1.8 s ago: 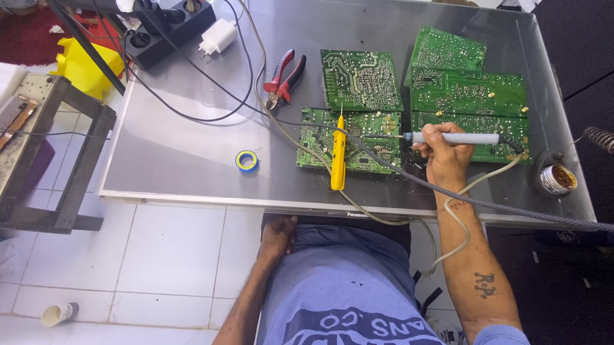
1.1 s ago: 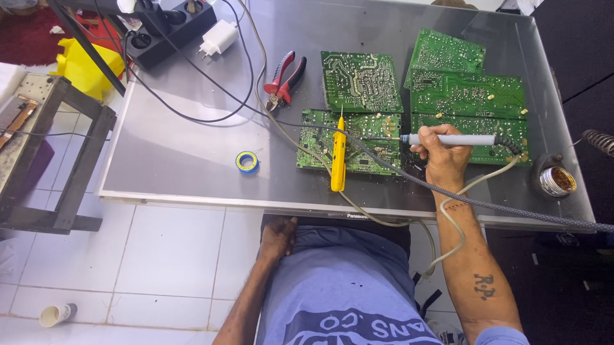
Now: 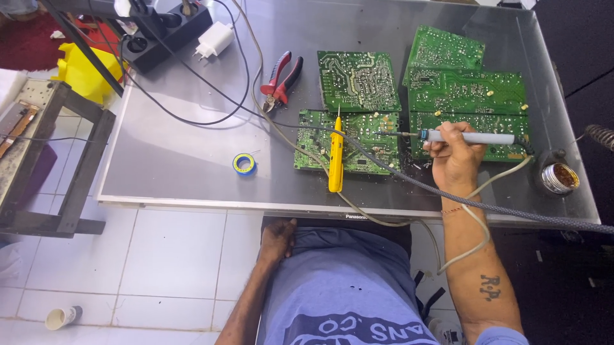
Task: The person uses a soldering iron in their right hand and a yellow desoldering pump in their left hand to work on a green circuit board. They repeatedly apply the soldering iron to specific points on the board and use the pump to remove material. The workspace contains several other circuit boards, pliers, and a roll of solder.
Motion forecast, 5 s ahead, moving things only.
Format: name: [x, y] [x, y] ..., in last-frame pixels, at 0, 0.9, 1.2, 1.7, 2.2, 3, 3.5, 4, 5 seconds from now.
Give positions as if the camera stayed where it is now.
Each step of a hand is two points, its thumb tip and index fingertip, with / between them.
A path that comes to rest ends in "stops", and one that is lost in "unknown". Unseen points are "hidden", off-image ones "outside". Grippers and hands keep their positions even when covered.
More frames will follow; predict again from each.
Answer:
gray soldering iron: [460, 137] [469, 122] [466, 104] [464, 111] [459, 113] stops
left hand: [294, 222]/[297, 230] [300, 228]/[296, 241] stops
right hand: [442, 123]/[443, 131] [448, 116]/[447, 120] [448, 101]/[447, 105] [444, 108]/[445, 113] [436, 110]/[440, 116] stops

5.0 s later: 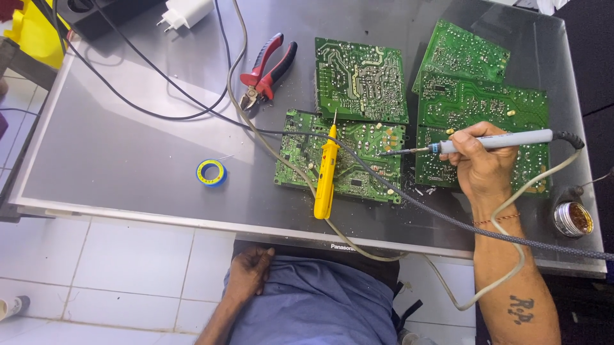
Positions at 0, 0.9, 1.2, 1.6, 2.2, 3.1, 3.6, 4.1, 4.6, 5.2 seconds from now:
gray soldering iron: [481, 144] [475, 116] [461, 128] [466, 126] [477, 122] [457, 124] stops
yellow desoldering pump: [327, 173] [327, 173] [327, 173] [329, 169] [278, 181] [290, 164] [295, 164] [297, 164] [293, 165] [299, 164]
left hand: [273, 250]/[270, 264] [300, 250]/[289, 247] [352, 220]/[309, 189] [327, 203]/[315, 178] [274, 201]/[264, 180] [279, 160]/[274, 162] [287, 160]/[279, 161] [289, 162]/[281, 162] [284, 162]/[277, 164] [295, 164]/[283, 162]
right hand: [455, 134]/[458, 140] [451, 107]/[452, 114] [431, 122]/[433, 128] [439, 119]/[443, 124] [459, 113]/[457, 120] [428, 119]/[432, 125] stops

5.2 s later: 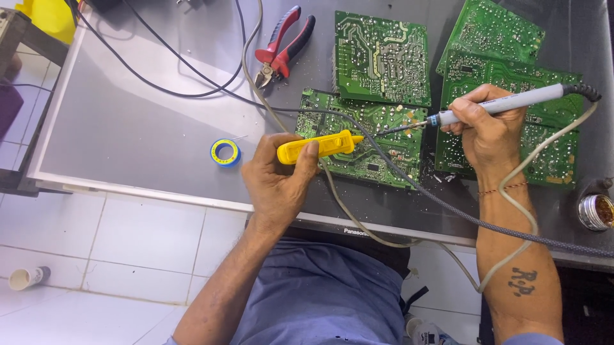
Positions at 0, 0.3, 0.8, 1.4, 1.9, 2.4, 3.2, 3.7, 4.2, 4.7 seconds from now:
gray soldering iron: [484, 109] [487, 108] [481, 98] [434, 86] [420, 82] [413, 88] [408, 105] [407, 107] [417, 107] [524, 145]
yellow desoldering pump: [318, 147] [317, 150] [274, 154] [246, 134] [243, 132] [246, 136] [245, 138] [245, 138] [246, 138] [281, 160]
left hand: [315, 146]/[302, 144] [309, 150]/[298, 146] [260, 155]/[256, 154] [246, 141]/[236, 135] [243, 139]/[232, 133] [247, 142]/[236, 136] [247, 144]/[235, 137] [247, 144]/[235, 137] [245, 143]/[234, 139] [266, 158]/[264, 159]
right hand: [454, 101]/[459, 108] [462, 101]/[463, 108] [457, 90]/[459, 99] [402, 80]/[408, 89] [387, 73]/[393, 81] [381, 79]/[385, 84] [373, 96]/[377, 96] [371, 98]/[377, 95] [380, 96]/[386, 96] [497, 131]/[494, 134]

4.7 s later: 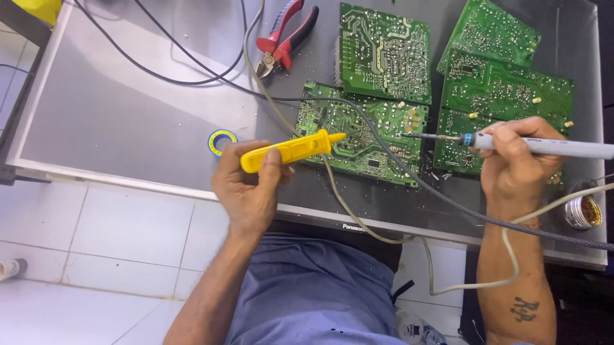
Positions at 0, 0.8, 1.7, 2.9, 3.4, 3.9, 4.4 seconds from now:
gray soldering iron: [526, 145] [489, 138] [487, 137] [469, 105] [428, 80] [420, 85] [416, 90]
yellow desoldering pump: [289, 151] [315, 143] [313, 144] [282, 126] [261, 117] stops
left hand: [272, 149]/[269, 150] [307, 141]/[297, 140] [304, 142]/[295, 140] [270, 125]/[265, 125] [259, 119]/[248, 117] stops
right hand: [500, 130]/[497, 133] [462, 123]/[463, 129] [462, 124]/[462, 131] [435, 92]/[437, 97] [390, 68]/[394, 74] [382, 73]/[386, 79] [377, 76]/[383, 82]

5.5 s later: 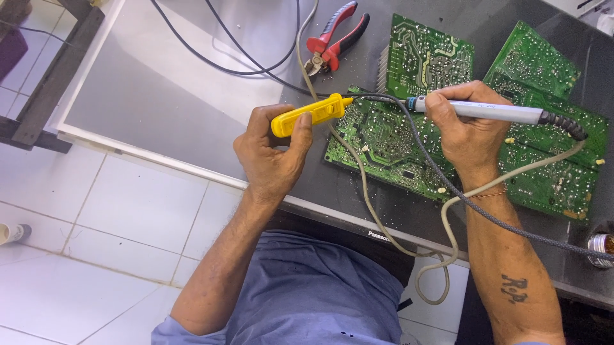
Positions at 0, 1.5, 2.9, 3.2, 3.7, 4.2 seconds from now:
gray soldering iron: [466, 108] [580, 176] [537, 164] [531, 165] stops
yellow desoldering pump: [310, 115] [329, 147] [366, 147] [367, 148] [369, 149] [363, 146]
left hand: [307, 116]/[295, 112] [314, 147]/[309, 144] [359, 143]/[347, 140] [360, 145]/[348, 140] [360, 144]/[349, 143] [356, 142]/[344, 140]
right hand: [432, 92]/[434, 97] [557, 154]/[555, 160] [507, 146]/[506, 151] [499, 147]/[499, 152] stops

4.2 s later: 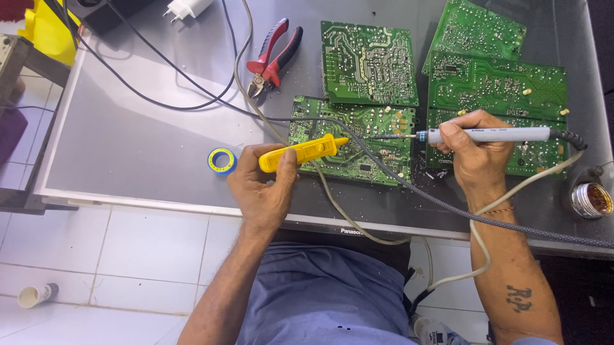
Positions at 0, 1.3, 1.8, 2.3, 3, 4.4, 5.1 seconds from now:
yellow desoldering pump: [301, 153] [303, 155] [304, 154] [296, 152] [302, 152] [281, 144] [282, 149]
left hand: [291, 152]/[284, 151] [293, 153]/[287, 152] [294, 153]/[288, 152] [282, 153]/[277, 150] [290, 148]/[286, 151] [262, 137]/[262, 141] [262, 144]/[264, 145]
right hand: [445, 125]/[447, 129] [443, 125]/[444, 130] [441, 126]/[443, 131] [459, 120]/[460, 124] [459, 121]/[460, 126] [449, 114]/[450, 117] [456, 131]/[456, 131]

